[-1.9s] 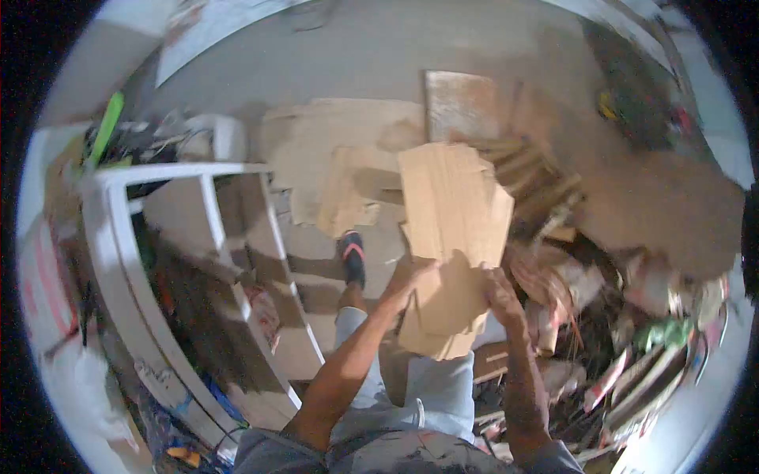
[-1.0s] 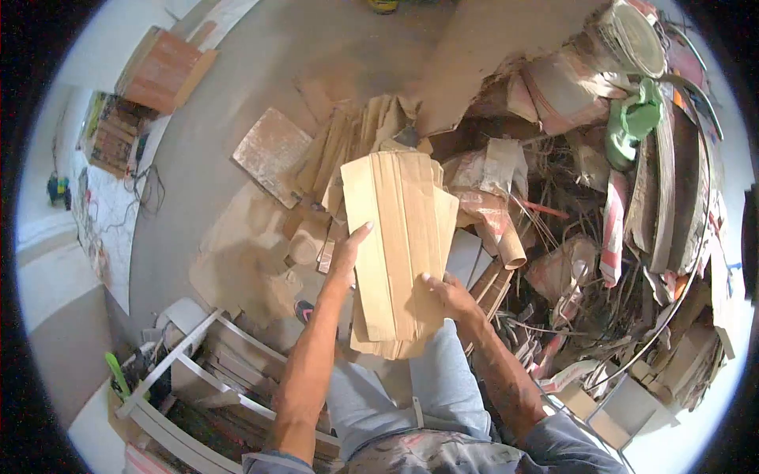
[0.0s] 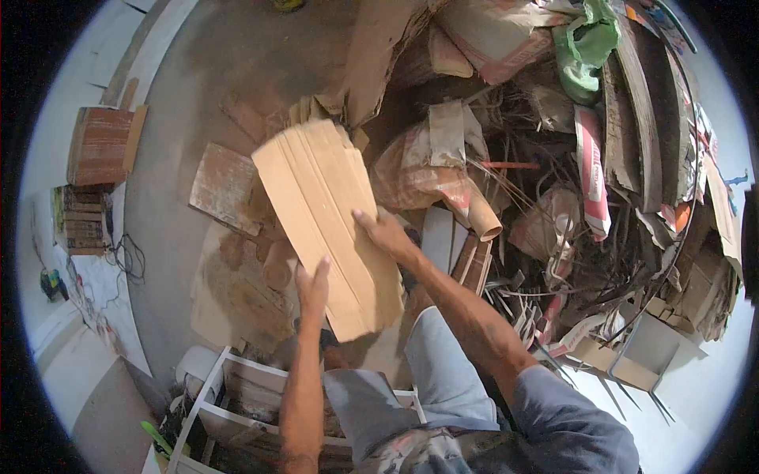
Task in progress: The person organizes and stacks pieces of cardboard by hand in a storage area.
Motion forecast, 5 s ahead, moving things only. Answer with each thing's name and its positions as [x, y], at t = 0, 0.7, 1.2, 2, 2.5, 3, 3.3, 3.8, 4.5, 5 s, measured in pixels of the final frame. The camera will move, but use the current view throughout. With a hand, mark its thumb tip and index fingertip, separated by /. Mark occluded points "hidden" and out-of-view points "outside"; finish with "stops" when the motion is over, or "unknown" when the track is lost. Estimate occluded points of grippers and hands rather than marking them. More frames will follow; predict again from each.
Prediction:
stack of folded cardboard strips: [328, 228] [312, 160] [324, 162] [326, 170] stops
left hand: [324, 259]/[317, 253] [297, 179]/[288, 176] [310, 181]/[301, 178] [305, 205]/[272, 193] [384, 301]/[368, 289] [504, 314]/[488, 297] [533, 247]/[512, 235] [521, 211]/[496, 209] [503, 222]/[477, 223] [474, 349]/[464, 322]
right hand: [356, 214]/[363, 217] [437, 265]/[437, 269] [425, 260]/[424, 263] [472, 286]/[467, 286] [494, 364]/[487, 364] [543, 387]/[539, 379] [699, 318]/[693, 313] [739, 249]/[730, 262] unknown

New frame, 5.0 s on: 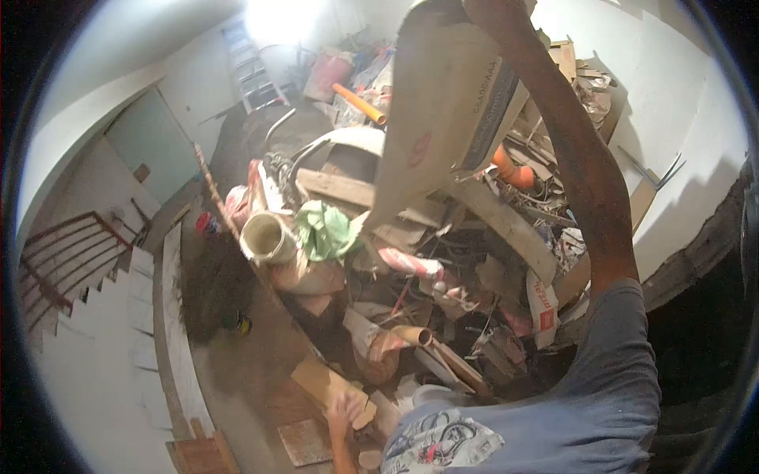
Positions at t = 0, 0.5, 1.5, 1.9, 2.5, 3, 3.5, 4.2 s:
flattened cardboard box with flaps: [445, 107] [257, 294] outside outside outside stops
left hand: [339, 399]/[347, 395] [239, 470]/[266, 439] outside outside outside outside [343, 439]/[347, 439] [379, 360]/[379, 360]
right hand: outside [154, 186]/[165, 150] outside [415, 458]/[418, 454] [438, 429]/[442, 427] [434, 427]/[437, 426] [499, 301]/[495, 297] [713, 204]/[738, 220]

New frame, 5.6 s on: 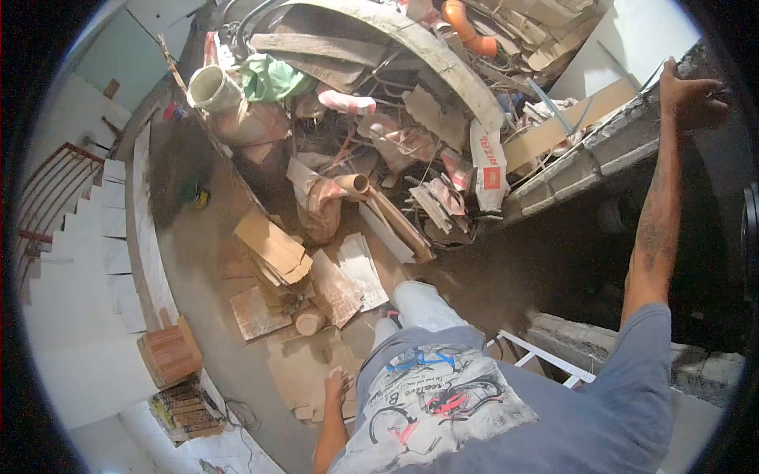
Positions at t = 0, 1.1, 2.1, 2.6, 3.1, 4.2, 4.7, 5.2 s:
flattened HOMEBEST cardboard box: outside outside outside outside outside outside [433, 13] [425, 23]
small black curved strip: hidden hidden outside outside outside [556, 17] [524, 83] [504, 85]
left hand: [341, 369]/[342, 367] [379, 285]/[377, 284] outside outside outside [474, 49]/[490, 38] [454, 99]/[469, 87] [452, 126]/[459, 115]

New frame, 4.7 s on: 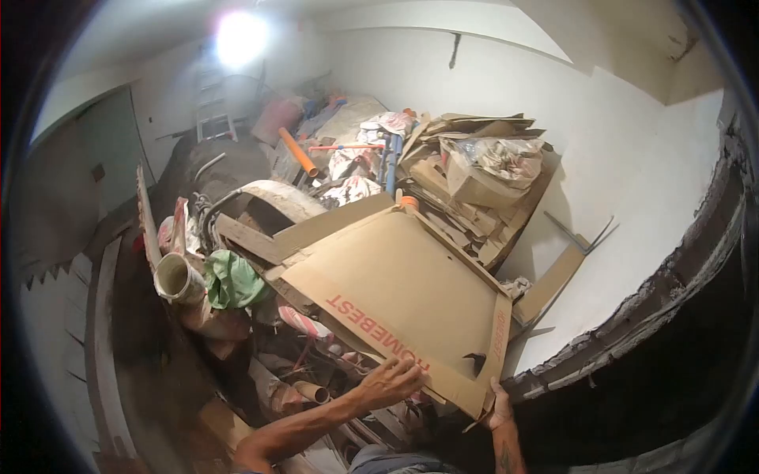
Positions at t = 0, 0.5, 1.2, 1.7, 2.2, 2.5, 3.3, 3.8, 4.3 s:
flattened HOMEBEST cardboard box: [391, 296] [384, 306] [404, 305] [401, 319] [408, 311] [407, 309] [380, 298] [333, 312] [305, 407]
small black curved strip: [474, 361] [456, 363] [487, 328] [471, 350] [464, 363] [462, 368] [460, 355] [421, 373] [428, 414]
left hand: [409, 387]/[423, 375] [408, 407]/[414, 399] [422, 406]/[420, 391] [342, 344]/[356, 335] [367, 342]/[362, 339] [370, 343]/[367, 343] [356, 314]/[351, 305] [315, 346]/[318, 339] [294, 433]/[296, 423]
right hand: [493, 380]/[480, 377] [474, 378]/[462, 376] [494, 354]/[489, 350] [464, 389]/[459, 384] [446, 403]/[445, 404] [444, 409]/[443, 416] [476, 396]/[453, 399] [458, 376]/[454, 369] [465, 390]/[450, 380]

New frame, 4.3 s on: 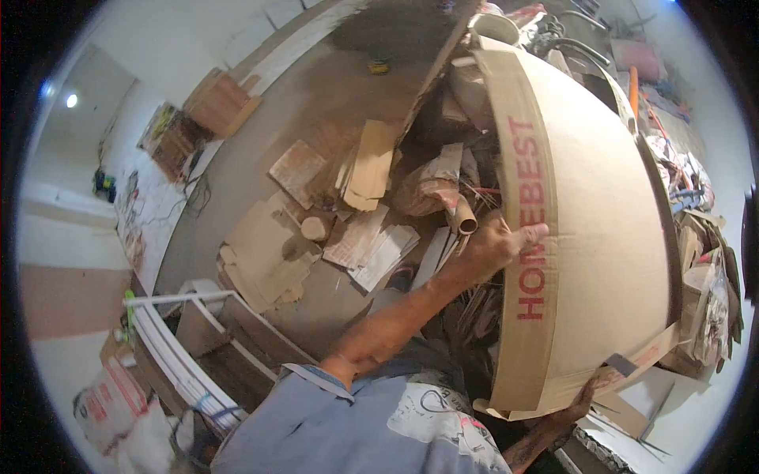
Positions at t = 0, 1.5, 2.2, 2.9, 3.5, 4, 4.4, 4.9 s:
flattened HOMEBEST cardboard box: [581, 231] [203, 217] [252, 244] [194, 200] [180, 189] [175, 193] [226, 225] [242, 229]
small black curved strip: [619, 364] [199, 190] [232, 208] [166, 165] [150, 148] [157, 157] [232, 200] [246, 205]
left hand: [544, 229]/[546, 226] [191, 266]/[192, 263] [240, 271]/[242, 272] [160, 233]/[161, 232] [139, 225]/[144, 218] [152, 220]/[152, 218] [230, 250]/[235, 252] [248, 246]/[255, 249]
right hand: [594, 380]/[593, 360] [226, 190]/[230, 192] [258, 210]/[260, 211] [184, 159]/[187, 162] [170, 140]/[170, 140] [177, 155]/[180, 156] [252, 200]/[252, 200] [262, 204]/[267, 200]

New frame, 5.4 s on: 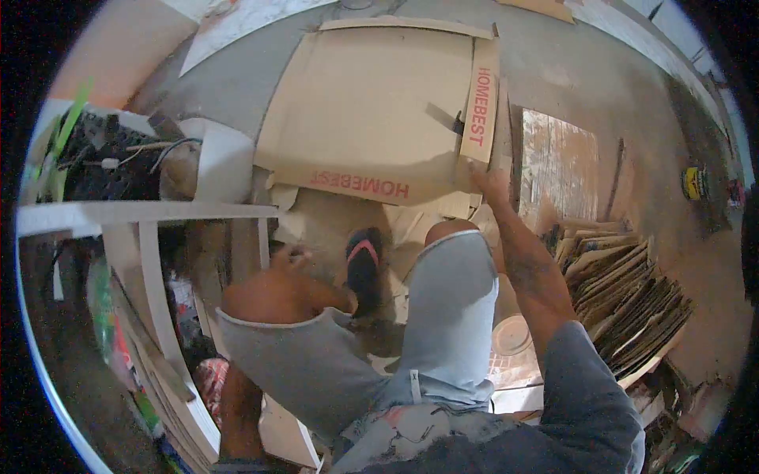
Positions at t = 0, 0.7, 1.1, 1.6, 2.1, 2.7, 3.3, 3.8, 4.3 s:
flattened HOMEBEST cardboard box: [379, 113] [364, 120] stops
stained flattened cardboard sheet: [326, 231] [345, 250] [346, 251] [359, 252] [361, 249] [346, 253] [293, 201] hidden hidden
narrow cardboard piece: [397, 243] [397, 243] [371, 274] [380, 264] [382, 263] [383, 262] [297, 204] hidden hidden
small black curved strip: [458, 123] [458, 123] [458, 123] [441, 123] [423, 123] [217, 317] hidden hidden hidden
left hand: [309, 253]/[305, 243] [346, 237]/[344, 239] [332, 272]/[334, 272] [325, 286]/[326, 280] [334, 290]/[330, 284] [340, 278]/[335, 277] [225, 172]/[248, 171] unknown
right hand: [468, 167]/[485, 179] [414, 126]/[432, 121] [343, 225]/[352, 208] [412, 135]/[417, 122] [442, 107]/[442, 102] [271, 225]/[268, 197] [413, 151]/[417, 138] unknown

